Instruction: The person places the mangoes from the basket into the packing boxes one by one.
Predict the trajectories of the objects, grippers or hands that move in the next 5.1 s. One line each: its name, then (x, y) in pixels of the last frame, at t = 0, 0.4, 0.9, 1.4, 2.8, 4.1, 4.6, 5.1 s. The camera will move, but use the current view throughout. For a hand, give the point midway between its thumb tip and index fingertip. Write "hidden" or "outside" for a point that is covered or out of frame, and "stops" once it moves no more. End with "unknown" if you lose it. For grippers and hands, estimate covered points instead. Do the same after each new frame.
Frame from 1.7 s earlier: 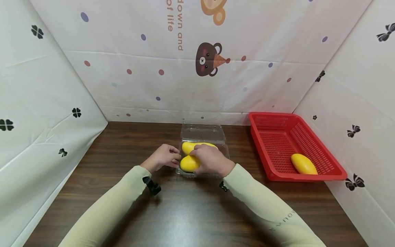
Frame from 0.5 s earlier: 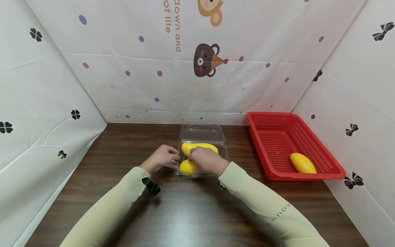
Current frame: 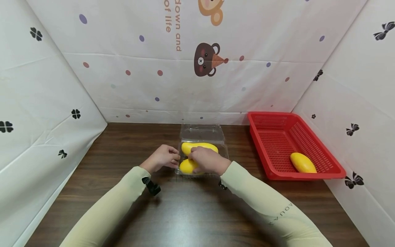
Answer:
right hand: (191, 169) (192, 168) (205, 155) (230, 142) (283, 140) (297, 153) unknown

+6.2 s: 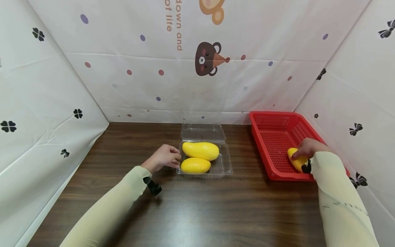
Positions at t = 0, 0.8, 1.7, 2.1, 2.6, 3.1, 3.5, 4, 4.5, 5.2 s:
yellow oval mango: (298, 159) (285, 143) (263, 137) (250, 139) (231, 145) (219, 150) (214, 155) (212, 160) (212, 162) (212, 163)
right hand: (297, 158) (284, 139) (263, 135) (250, 137) (230, 146) (217, 152) (211, 157) (209, 161) (210, 164) (210, 165)

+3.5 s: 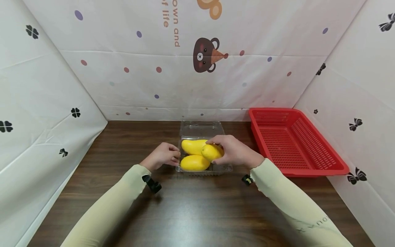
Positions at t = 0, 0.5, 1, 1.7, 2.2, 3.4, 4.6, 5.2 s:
yellow oval mango: (213, 153) (212, 157) (212, 160) stops
left hand: (180, 154) (180, 154) (180, 155) (181, 154) (181, 155) (181, 155) (179, 150) (178, 140)
right hand: (211, 154) (209, 159) (209, 162) (210, 163) (211, 163) (208, 164) (207, 159) (223, 137)

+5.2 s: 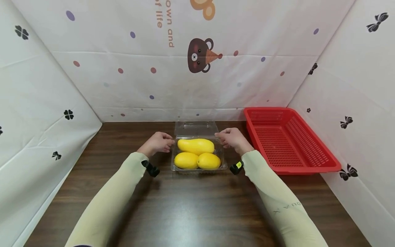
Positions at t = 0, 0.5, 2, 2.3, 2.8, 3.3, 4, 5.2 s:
left hand: (174, 141) (175, 141) (174, 142) (175, 142) (174, 144) (172, 145) (174, 163) (173, 163)
right hand: (218, 137) (218, 139) (218, 139) (218, 140) (221, 139) (222, 140) (226, 160) (225, 162)

